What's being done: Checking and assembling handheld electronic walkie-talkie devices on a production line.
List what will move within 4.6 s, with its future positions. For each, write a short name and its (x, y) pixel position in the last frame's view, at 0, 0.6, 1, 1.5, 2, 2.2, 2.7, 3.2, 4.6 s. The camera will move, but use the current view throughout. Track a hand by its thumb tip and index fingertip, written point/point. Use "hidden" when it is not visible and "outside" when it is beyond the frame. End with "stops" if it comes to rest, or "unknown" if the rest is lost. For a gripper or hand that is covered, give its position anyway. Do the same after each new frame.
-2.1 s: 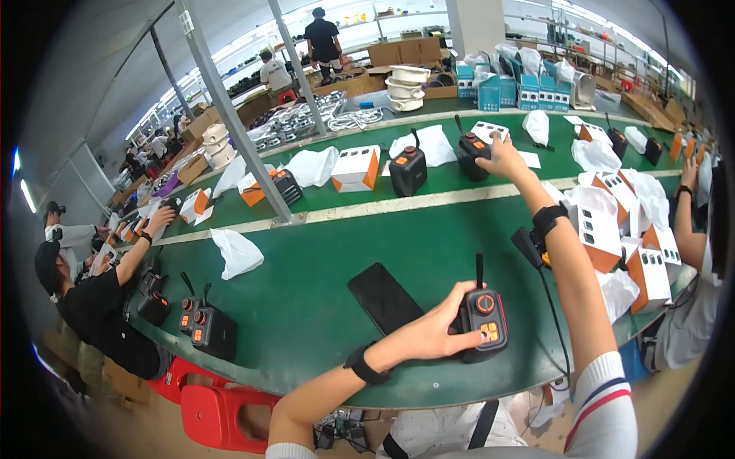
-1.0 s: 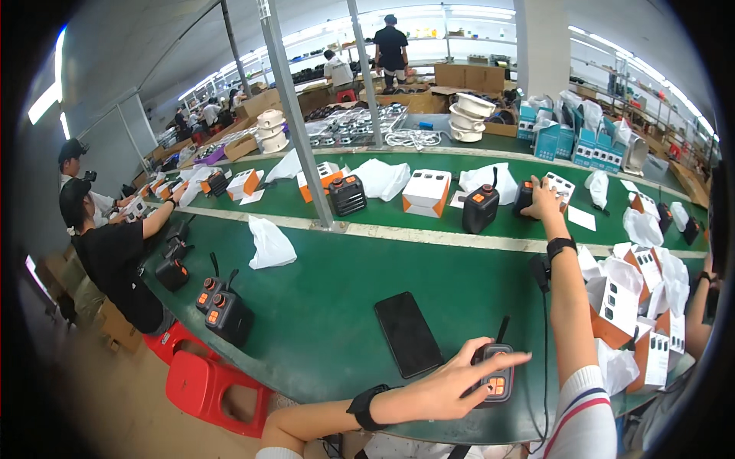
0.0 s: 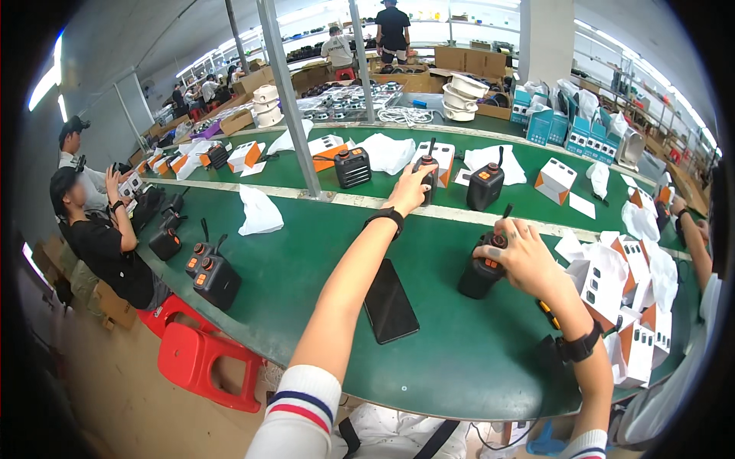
black walkie-talkie device with orange buttons: (425, 179) (512, 185) stops
black walkie-talkie device with orange buttons: (483, 265) (477, 262) (487, 265) (487, 284) (479, 290) (472, 291) (471, 288) (470, 291) (479, 290)
black walkie-talkie device with orange buttons: (353, 168) (365, 172) (421, 241) (448, 279) (448, 287) (447, 290) (446, 288) (447, 292) (450, 285)
left hand: (426, 190)/(434, 165) (361, 179)/(356, 155) (401, 243)/(424, 215) (443, 269)/(446, 217) (444, 294)/(457, 242) (433, 296)/(448, 244) (434, 294)/(449, 249) (438, 288)/(451, 257) (433, 295)/(448, 241)
right hand: (506, 269)/(477, 248) (463, 294)/(488, 263) (475, 287)/(500, 267) (478, 316)/(492, 289) (473, 323)/(477, 299) (467, 324)/(470, 301) (463, 323)/(467, 298) (464, 324)/(468, 301) (472, 328)/(475, 305)

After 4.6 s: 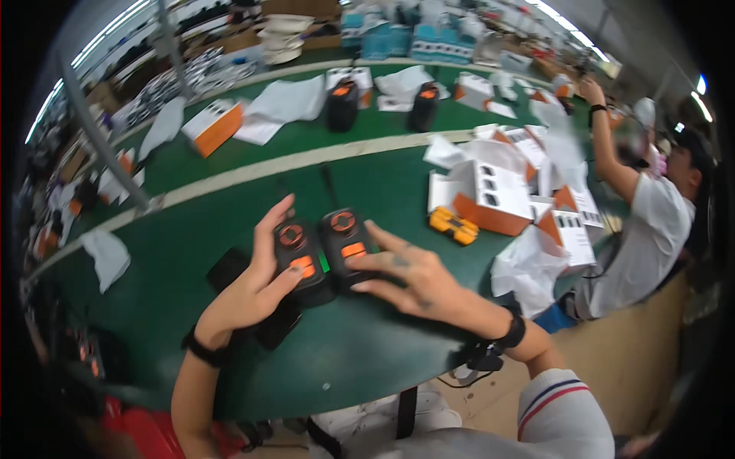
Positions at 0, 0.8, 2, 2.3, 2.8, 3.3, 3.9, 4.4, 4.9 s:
black walkie-talkie device with orange buttons: (347, 246) (341, 251) (343, 247) (341, 248) (337, 250) (329, 254) (323, 255) stops
black walkie-talkie device with orange buttons: (301, 262) (292, 268) (296, 270) (293, 271) (288, 273) (280, 277) (275, 280) stops
left hand: (293, 276)/(282, 203) (289, 281)/(276, 202) (299, 266)/(272, 201) (298, 273)/(272, 205) (295, 281)/(274, 218) (283, 290)/(269, 220) (279, 293)/(265, 224) stops
right hand: (360, 292)/(349, 265) (355, 292)/(347, 264) (359, 292)/(353, 250) (355, 290)/(353, 252) (351, 292)/(350, 261) (346, 294)/(337, 265) (342, 296)/(330, 269) stops

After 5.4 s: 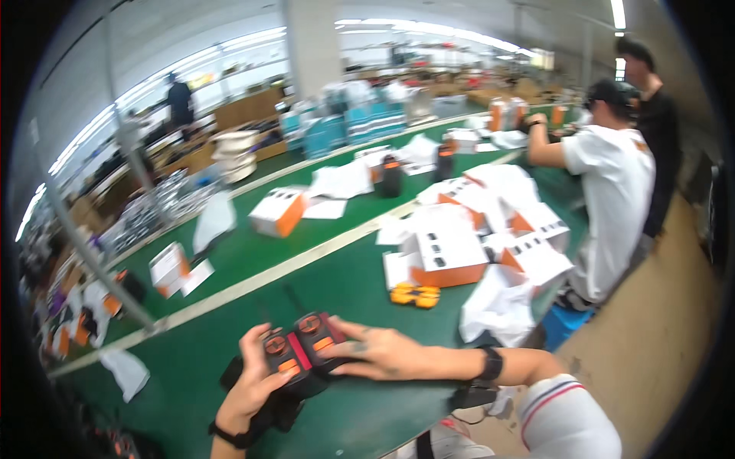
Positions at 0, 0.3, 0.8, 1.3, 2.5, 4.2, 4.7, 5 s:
black walkie-talkie device with orange buttons: (319, 342) (327, 339) (324, 339) (325, 339) (338, 335) (352, 300) (338, 274) (329, 254)
black walkie-talkie device with orange buttons: (285, 360) (292, 358) (292, 360) (292, 360) (300, 359) (328, 337) (321, 312) (312, 287)
left hand: (292, 378)/(266, 323) (293, 374)/(267, 320) (292, 375)/(270, 323) (292, 376)/(268, 322) (301, 371)/(275, 319) (340, 350)/(304, 310) (327, 351)/(300, 312) (311, 341)/(285, 311)
right hand: (339, 374)/(321, 352) (346, 372)/(329, 348) (345, 373)/(328, 349) (345, 372)/(329, 349) (351, 369)/(336, 348) (345, 372)/(340, 306) (326, 339)/(328, 289) (317, 309)/(324, 266)

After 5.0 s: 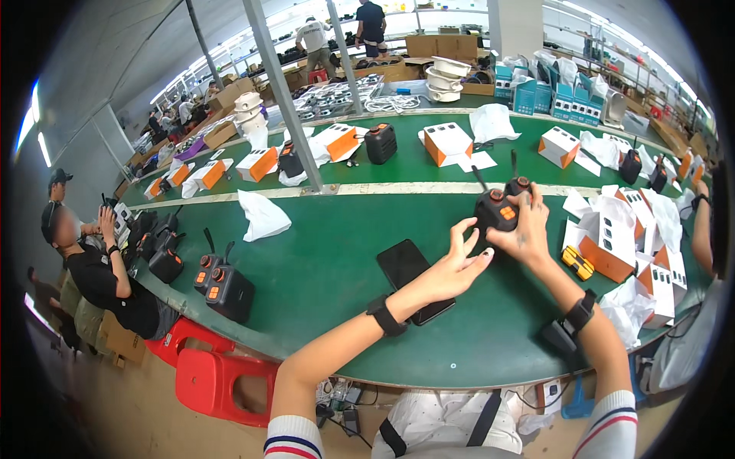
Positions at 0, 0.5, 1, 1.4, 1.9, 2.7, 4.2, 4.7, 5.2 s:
black walkie-talkie device with orange buttons: (519, 193) (539, 177) (542, 164) (547, 151) (564, 161) stops
black walkie-talkie device with orange buttons: (496, 213) (514, 191) (518, 170) (523, 156) (544, 161) stops
black walkie-talkie device with orange buttons: (291, 161) (291, 161) (291, 161) (291, 161) (319, 150) (409, 176) (477, 250) stops
black walkie-talkie device with orange buttons: (380, 143) (380, 143) (380, 143) (380, 143) (417, 132) (447, 146) (526, 248) (521, 249) (520, 251)
left hand: (488, 254)/(472, 220) (490, 253)/(472, 221) (482, 241)/(468, 217) (391, 171)/(385, 157) (331, 155)/(310, 147) (411, 187)/(401, 171) (458, 285)/(463, 261) stops
right hand: (493, 233)/(514, 200) (507, 203)/(531, 180) (512, 177)/(535, 158) (514, 160)/(535, 140) (429, 162)/(422, 126) (434, 172)/(453, 148) (500, 287)/(504, 260) stops

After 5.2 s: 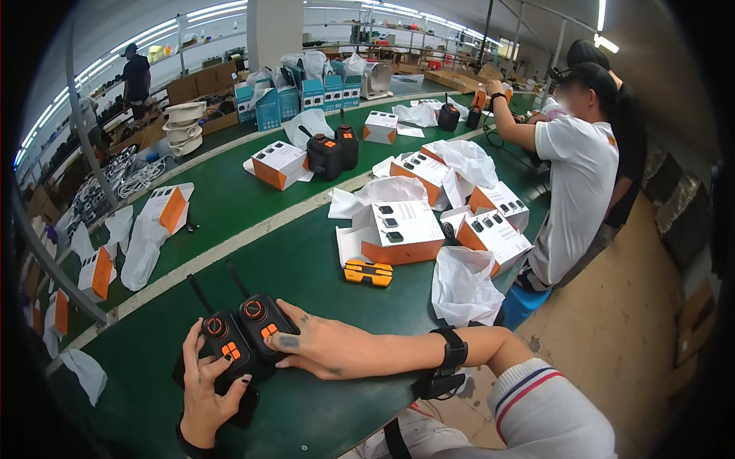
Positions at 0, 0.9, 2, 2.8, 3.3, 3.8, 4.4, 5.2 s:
black walkie-talkie device with orange buttons: (229, 348) (219, 352) (210, 355) (210, 357) (210, 356) (213, 357) (212, 360) (208, 363)
black walkie-talkie device with orange buttons: (268, 327) (248, 334) (239, 339) (238, 340) (239, 341) (242, 341) (239, 342) (236, 345)

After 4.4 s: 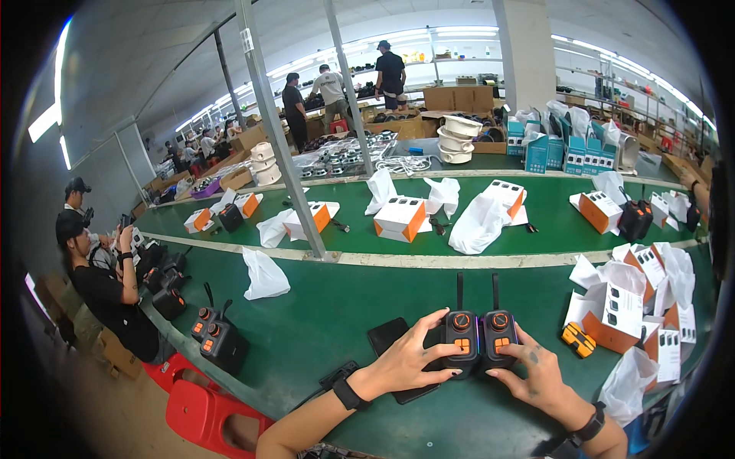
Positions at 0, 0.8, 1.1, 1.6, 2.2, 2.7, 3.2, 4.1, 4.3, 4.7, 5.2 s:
black walkie-talkie device with orange buttons: (461, 342) (457, 342) (457, 342) (457, 342) (455, 342) (453, 342) (451, 342) (449, 342) (448, 342) (446, 341) (442, 342)
black walkie-talkie device with orange buttons: (498, 340) (497, 340) (497, 340) (497, 340) (495, 340) (494, 341) (492, 341) (489, 341) (487, 341) (486, 340) (481, 341)
right hand: (489, 377)/(504, 351) (489, 376)/(499, 349) (489, 376)/(499, 349) (488, 377)/(497, 350) (487, 376)/(495, 349) (486, 376)/(494, 350) (484, 377)/(493, 350) (481, 377)/(490, 350) (480, 377)/(489, 350) stops

